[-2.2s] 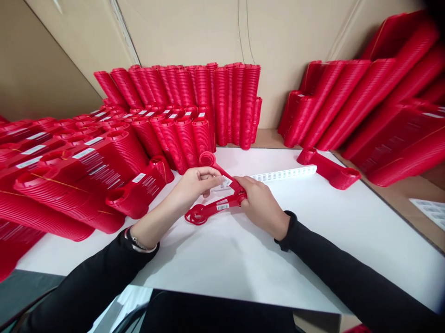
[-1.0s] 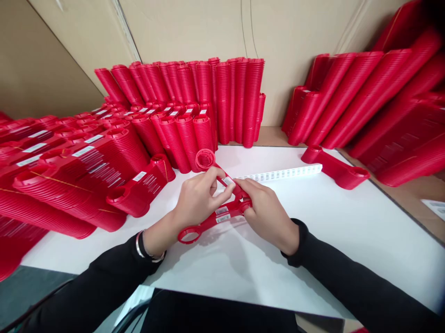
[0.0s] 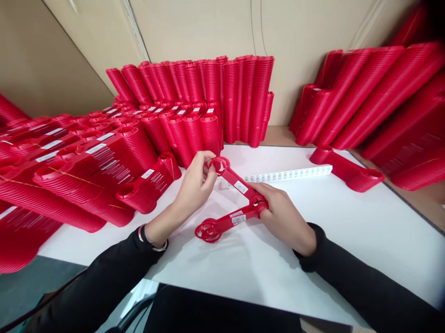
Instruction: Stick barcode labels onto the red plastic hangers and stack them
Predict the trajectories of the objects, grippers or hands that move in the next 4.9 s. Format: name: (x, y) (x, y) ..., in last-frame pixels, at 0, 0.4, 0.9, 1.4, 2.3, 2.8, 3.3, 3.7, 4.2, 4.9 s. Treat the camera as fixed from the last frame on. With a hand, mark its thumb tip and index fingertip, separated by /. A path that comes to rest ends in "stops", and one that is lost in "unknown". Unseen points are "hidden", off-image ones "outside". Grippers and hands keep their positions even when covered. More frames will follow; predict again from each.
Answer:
bunch of red plastic hangers: (235, 203) (247, 198) (247, 200) (246, 200) (239, 211) (240, 212) (238, 219) (240, 212) (246, 200) (245, 201)
white strip of barcode labels: (280, 175) (280, 175) (286, 175) (296, 180) (321, 204) (321, 204) (321, 204) (321, 204) (321, 204) (324, 208)
left hand: (215, 167)/(218, 159) (240, 191)/(235, 196) (228, 178)/(229, 183) (227, 185)/(228, 187) (248, 191)/(242, 194) (246, 191)/(240, 191) (252, 188)/(236, 170) (229, 169)/(231, 164) (233, 182)/(236, 183) (241, 187)/(239, 190)
right hand: (265, 207)/(240, 189) (279, 203)/(255, 182) (279, 204)/(254, 183) (278, 205)/(255, 186) (268, 210)/(246, 190) (271, 215)/(246, 193) (271, 220)/(244, 196) (271, 217)/(245, 192) (280, 206)/(256, 186) (275, 205)/(256, 191)

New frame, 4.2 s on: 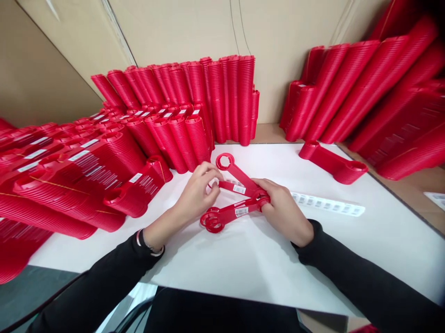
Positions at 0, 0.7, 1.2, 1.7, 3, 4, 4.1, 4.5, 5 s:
bunch of red plastic hangers: (234, 199) (234, 199) (227, 209) (227, 210) (233, 201) (240, 204) (240, 205) (239, 203) (237, 206)
white strip of barcode labels: (305, 200) (307, 202) (309, 203) (309, 203) (309, 203) (313, 202) (312, 200) (318, 204) (318, 204)
left hand: (220, 181)/(224, 183) (228, 186)/(228, 189) (238, 186)/(232, 191) (236, 186)/(231, 191) (212, 173)/(215, 160) (237, 184)/(237, 190) (236, 186)/(236, 191) (244, 182)/(241, 186) (247, 182)/(244, 187)
right hand: (266, 202)/(244, 184) (263, 201)/(244, 189) (254, 206)/(235, 191) (256, 208)/(234, 192) (268, 206)/(242, 186) (271, 204)/(252, 195) (272, 205)/(251, 196) (267, 204)/(248, 189) (267, 206)/(245, 187)

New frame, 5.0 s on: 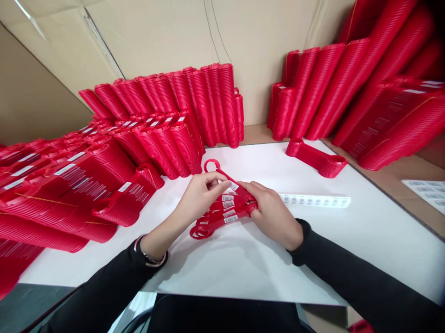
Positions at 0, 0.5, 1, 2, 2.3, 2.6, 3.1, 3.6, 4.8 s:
bunch of red plastic hangers: (225, 207) (225, 208) (223, 211) (233, 203) (235, 208) (233, 214) (231, 212) (228, 216) (228, 220)
left hand: (231, 183)/(230, 188) (232, 184)/(228, 186) (231, 176)/(218, 160) (216, 186)/(221, 185) (226, 189)/(231, 191) (224, 195)/(230, 194) (230, 193)/(229, 199) (239, 189)/(237, 193) (233, 178)/(226, 164)
right hand: (252, 205)/(231, 188) (256, 208)/(231, 189) (256, 209)/(230, 187) (268, 208)/(242, 186) (270, 211)/(242, 189) (264, 213)/(237, 194) (264, 212)/(238, 194) (260, 216)/(235, 194) (264, 218)/(235, 196)

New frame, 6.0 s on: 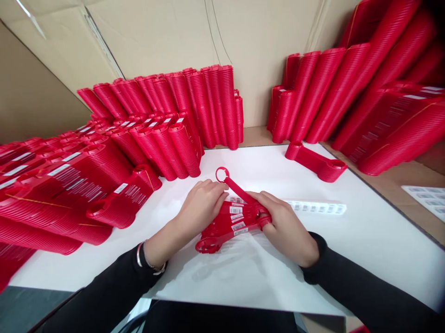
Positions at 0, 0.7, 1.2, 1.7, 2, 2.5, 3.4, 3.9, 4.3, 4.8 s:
bunch of red plastic hangers: (232, 216) (232, 214) (229, 216) (228, 216) (226, 221) (223, 226) (215, 243) (216, 249) stops
white strip of barcode labels: (295, 206) (279, 210) stops
left hand: (225, 193)/(227, 194) (232, 196)/(233, 201) (236, 190)/(236, 196) (235, 190)/(235, 195) (240, 197)/(224, 178) (219, 193)/(219, 194) (199, 242)/(197, 243) (201, 245)/(206, 239) (200, 256)/(207, 249) (199, 236)/(204, 236)
right hand: (265, 217)/(240, 196) (264, 217)/(240, 197) (262, 220)/(240, 197) (261, 220)/(239, 197) (261, 224)/(237, 200) (252, 223)/(232, 206) (240, 232)/(230, 226) (241, 232)/(230, 227) (243, 232)/(230, 226) (238, 236)/(228, 225)

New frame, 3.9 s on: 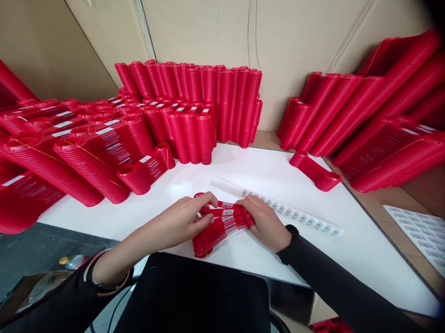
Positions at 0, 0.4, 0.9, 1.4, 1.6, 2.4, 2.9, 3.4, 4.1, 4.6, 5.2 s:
bunch of red plastic hangers: (222, 222) (222, 222) (221, 221) (221, 222) (221, 223) (221, 225) (217, 228) (214, 229) (210, 235) (225, 228) (283, 163)
left hand: (213, 215)/(216, 212) (212, 221)/(217, 220) (212, 208)/(213, 211) (214, 238)/(212, 202) (219, 280)/(215, 206) (209, 239)/(210, 213) (205, 240)/(207, 223) (203, 239)/(206, 222) (209, 248)/(208, 230) (219, 244)/(214, 224) (247, 166)/(245, 163)
right hand: (243, 214)/(235, 209) (245, 214)/(235, 208) (240, 217)/(233, 207) (240, 216)/(234, 208) (239, 216)/(234, 210) (245, 228)/(233, 218) (239, 250)/(224, 218) (235, 239)/(228, 222) (223, 239)/(226, 242) (240, 230)/(229, 215) (274, 167)/(280, 167)

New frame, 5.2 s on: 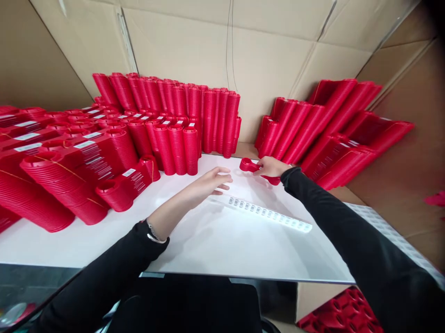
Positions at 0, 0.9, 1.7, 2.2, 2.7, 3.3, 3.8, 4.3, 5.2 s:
white strip of barcode labels: (261, 212) (261, 212) (261, 212) (261, 212) (261, 212) (261, 212) (229, 196) (226, 193) (245, 194)
bunch of red plastic hangers: (284, 173) (284, 173) (283, 171) (287, 160) (219, 174) (231, 179) (232, 180) (221, 180) (216, 184)
left hand: (231, 174)/(229, 172) (222, 184)/(227, 185) (224, 190)/(229, 192) (223, 190)/(229, 192) (224, 164)/(220, 160) (229, 159)/(226, 152) (208, 191)/(212, 190) (209, 190)/(210, 193) (220, 184)/(217, 189)
right hand: (253, 174)/(258, 174) (276, 168)/(283, 168) (276, 173)/(280, 160) (281, 163)/(288, 154) (223, 185)/(221, 169) (243, 202)/(238, 201) (245, 205)/(239, 202) (231, 199)/(227, 198) (229, 201)/(225, 201)

